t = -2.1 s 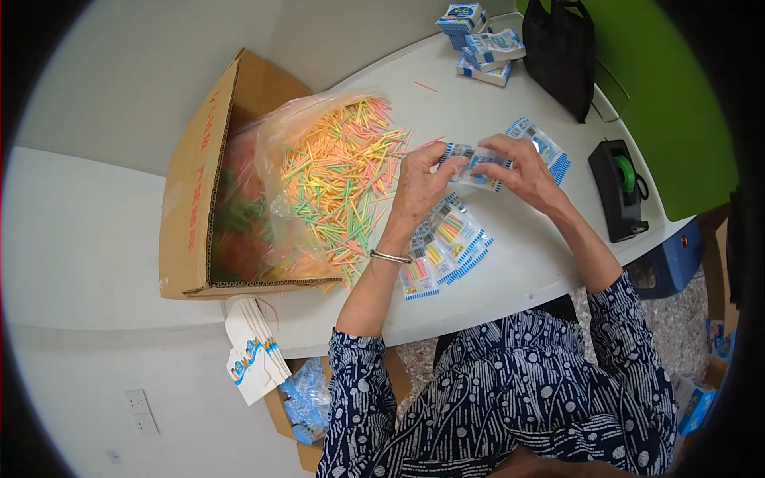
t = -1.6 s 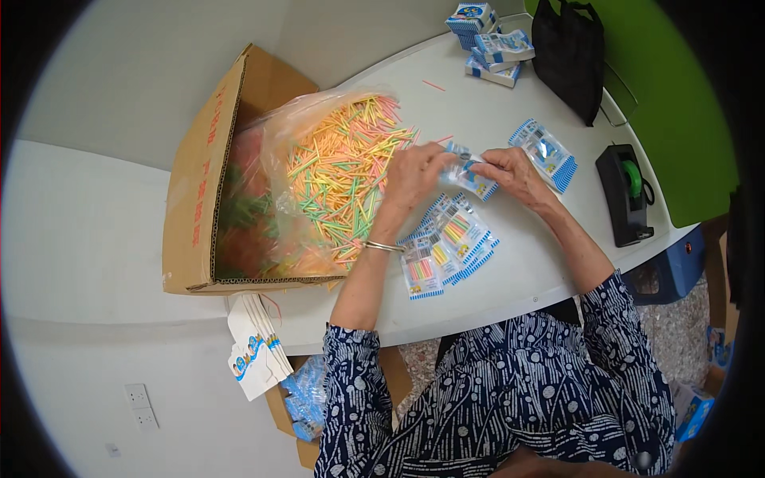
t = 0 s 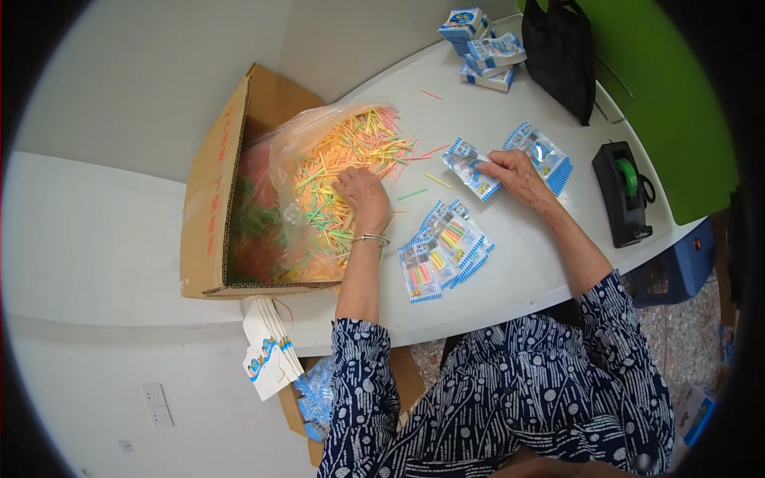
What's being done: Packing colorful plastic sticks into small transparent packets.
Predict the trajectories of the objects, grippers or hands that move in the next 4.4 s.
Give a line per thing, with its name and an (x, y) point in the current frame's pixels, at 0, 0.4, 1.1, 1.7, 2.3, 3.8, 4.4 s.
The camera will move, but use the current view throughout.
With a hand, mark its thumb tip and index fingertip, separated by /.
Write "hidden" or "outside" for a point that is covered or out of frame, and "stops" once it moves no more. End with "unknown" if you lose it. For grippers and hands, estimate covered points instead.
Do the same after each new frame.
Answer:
blue-edged clear packet: (471, 168) (458, 148) (402, 138) (421, 174) (431, 187) (479, 151) (478, 154)
bunch of pink and yellow sticks: hidden (346, 152) (379, 157) (340, 152) (397, 176) (481, 156) (480, 159)
left hand: (368, 182)/(363, 177) (355, 165)/(357, 164) (385, 150)/(391, 150) (329, 140)/(356, 137) (389, 159)/(411, 153) (407, 187)/(407, 181) (404, 184)/(404, 184)
right hand: (480, 166)/(495, 181) (463, 153)/(464, 167) (403, 142)/(395, 143) (427, 174)/(429, 178) (436, 189)/(431, 192) (480, 160)/(484, 168) (479, 161)/(485, 171)

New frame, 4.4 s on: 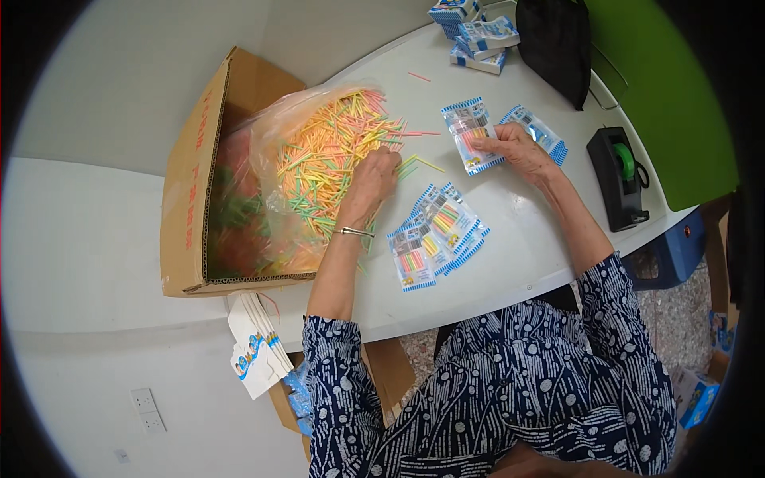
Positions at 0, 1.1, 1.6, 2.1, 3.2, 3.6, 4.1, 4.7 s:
blue-edged clear packet: (472, 135) (458, 157) (450, 172) (453, 177) (418, 249) stops
blue-edged clear packet: (533, 130) (533, 130) (533, 130) (533, 130) (508, 124) (476, 141) (460, 157) (467, 140)
bunch of pink and yellow sticks: (473, 141) (459, 163) (452, 178) (453, 183) hidden hidden hidden (415, 258)
bunch of green and yellow sticks: hidden (372, 135) (414, 127) (438, 162) hidden hidden hidden hidden
left hand: (393, 167)/(393, 167) (376, 142)/(372, 123) (411, 131)/(397, 104) (441, 158)/(439, 142) (468, 148)/(449, 123) (465, 135)/(463, 129) (433, 142)/(427, 134) (369, 144)/(367, 122)
right hand: (473, 143)/(479, 153) (461, 167)/(468, 177) (455, 183)/(454, 186) (454, 185)/(453, 189) (519, 124)/(525, 113) (485, 138)/(492, 134) (467, 154)/(477, 163) (476, 138)/(488, 153)

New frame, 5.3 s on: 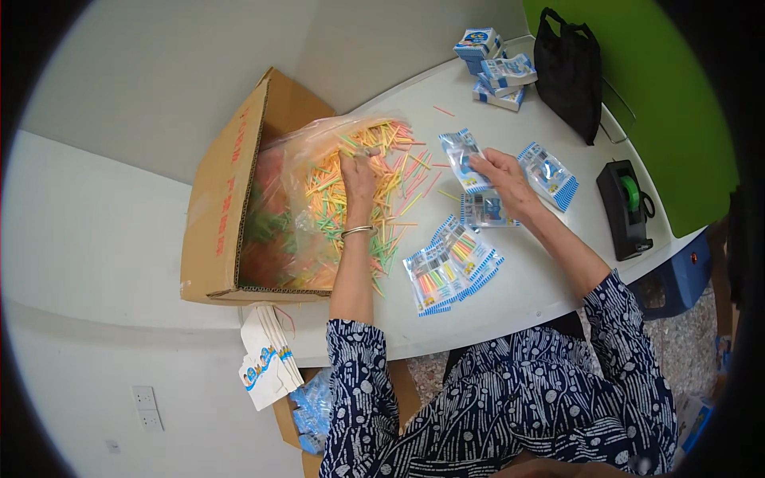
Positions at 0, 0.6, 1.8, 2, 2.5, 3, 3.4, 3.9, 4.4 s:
blue-edged clear packet: (465, 159) (412, 154) (433, 196) (433, 195) (433, 198) (436, 200) (431, 201) (432, 209) (439, 207)
bunch of multicolored sticks: (359, 152) (398, 182) (385, 171) (390, 175) (411, 185) (436, 205) (433, 209) (434, 215) (441, 212)
left hand: (366, 152)/(368, 149) (392, 162)/(398, 157) (377, 150)/(409, 154) (382, 156)/(412, 157) (390, 162)/(414, 158) (413, 169)/(417, 158) (424, 185)/(417, 160) (423, 190)/(418, 171) (380, 162)/(366, 151)
right hand: (470, 162)/(474, 177) (412, 154)/(404, 155) (439, 192)/(435, 196) (440, 194)/(438, 199) (438, 194)/(433, 197) (435, 187)/(427, 187) (436, 205)/(431, 206) (434, 220)/(438, 225) (436, 220)/(444, 223)

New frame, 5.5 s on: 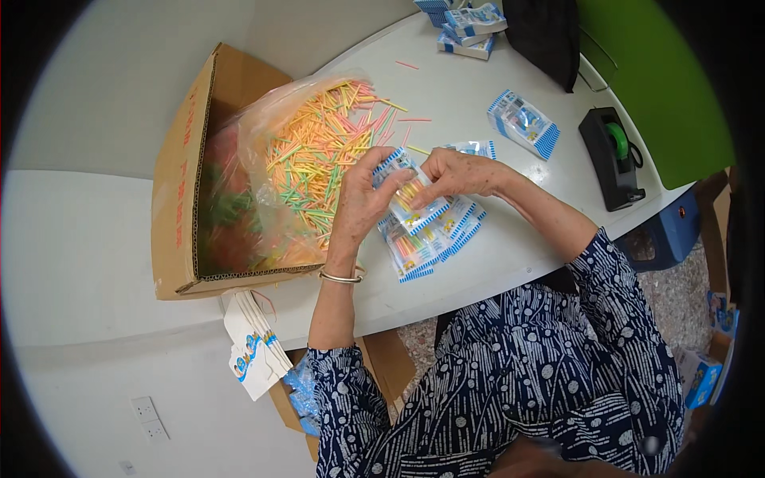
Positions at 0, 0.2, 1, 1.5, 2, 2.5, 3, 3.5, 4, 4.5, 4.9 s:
blue-edged clear packet: (410, 191) (417, 192) (408, 233) stops
blue-edged clear packet: (469, 151) (469, 151) (464, 156) (461, 145) (449, 160) (444, 163) (443, 143) (443, 141) (425, 109) (388, 95) (352, 105)
bunch of multicolored sticks: (411, 196) (418, 197) (409, 236) stops
bunch of orange and yellow sticks: hidden hidden hidden hidden hidden hidden hidden hidden (317, 114) (372, 137) (387, 147)
left hand: (410, 175)/(403, 160) (408, 178)/(405, 160) (422, 187)/(407, 164) (446, 147)/(443, 143) (429, 155)/(429, 147) (423, 150)/(420, 152) (335, 130)/(339, 114) (341, 132)/(337, 124) (325, 110)/(326, 112) (359, 126)/(373, 117) (375, 132)/(378, 118)
right hand: (417, 210)/(433, 206) (419, 203)/(436, 200) (470, 163)/(471, 150) (469, 152)/(467, 133) (459, 155)/(467, 155) (451, 153)/(462, 162) (457, 136)/(470, 153) (456, 135)/(471, 151) (434, 115)/(431, 127) (392, 101)/(387, 107) (360, 107)/(355, 116)

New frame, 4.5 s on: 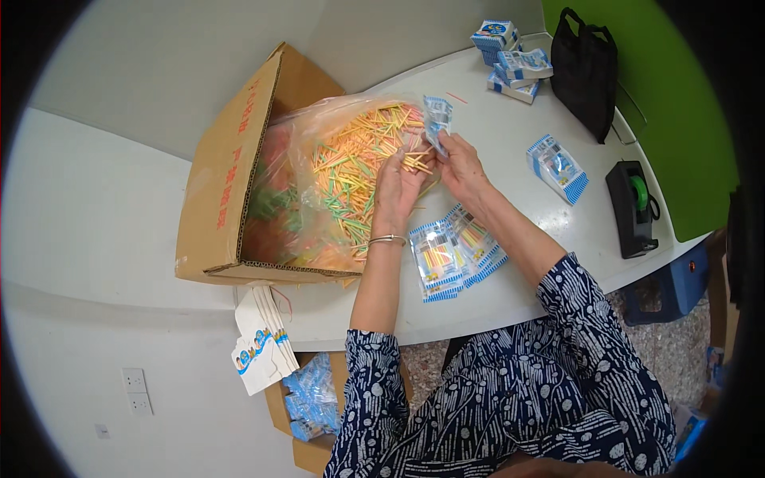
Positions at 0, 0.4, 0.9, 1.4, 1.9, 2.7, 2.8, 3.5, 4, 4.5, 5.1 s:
blue-edged clear packet: (438, 124) (403, 128) (393, 134) (441, 162) (453, 180) (457, 184) (460, 183) (445, 176) (457, 179) (479, 164) (465, 179)
bunch of orange and yellow sticks: (416, 161) (428, 173) (426, 176) (373, 138) (386, 141) (415, 155) (419, 156) (448, 183) (459, 184) (480, 170) (467, 185)
left hand: (406, 148)/(420, 143) (420, 157)/(424, 144) (423, 152)/(422, 140) (372, 125)/(385, 126) (387, 127)/(404, 129) (421, 146)/(437, 152) (425, 148)/(440, 151) (434, 163)/(434, 144) (455, 166)/(448, 141) (421, 204)/(421, 193) (400, 179)/(396, 177)
right hand: (439, 130)/(434, 135) (410, 131)/(404, 139) (400, 135)/(401, 145) (455, 160)/(456, 169) (465, 182)/(460, 184) (463, 184)/(462, 195) (465, 180)/(463, 191) (459, 176)/(449, 174) (458, 191)/(454, 192) (477, 174)/(478, 180) (468, 188)/(470, 198)

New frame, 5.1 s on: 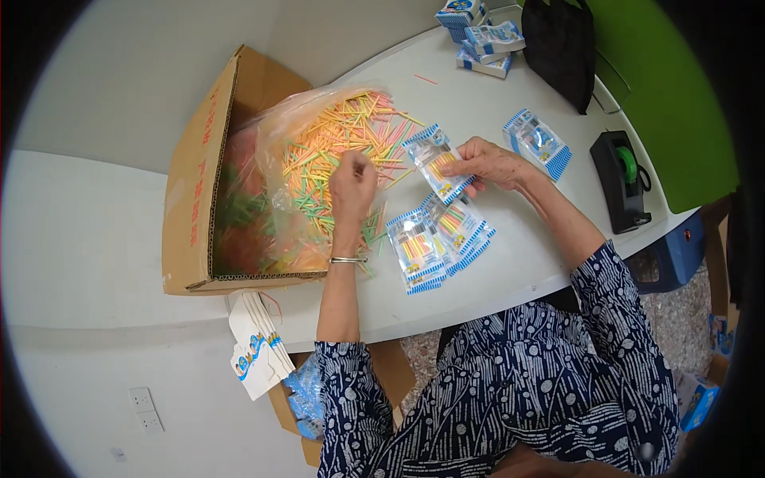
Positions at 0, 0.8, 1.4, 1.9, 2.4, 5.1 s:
blue-edged clear packet: (438, 164) (438, 181) (432, 238) stops
blue-edged clear packet: (535, 141) (535, 141) (532, 140) (529, 136) (462, 161) (389, 119)
bunch of orange and yellow sticks: (441, 170) (442, 186) (434, 240) stops
left hand: (373, 169)/(369, 167) (407, 157)/(407, 151) (416, 221)/(406, 211) (439, 178)/(424, 161) (451, 155)/(450, 153) (376, 121)/(369, 120)
right hand: (443, 172)/(447, 182) (440, 192)/(445, 200) (525, 136)/(535, 125) (541, 126)/(543, 114) (473, 162)/(481, 157) (394, 118)/(383, 117)

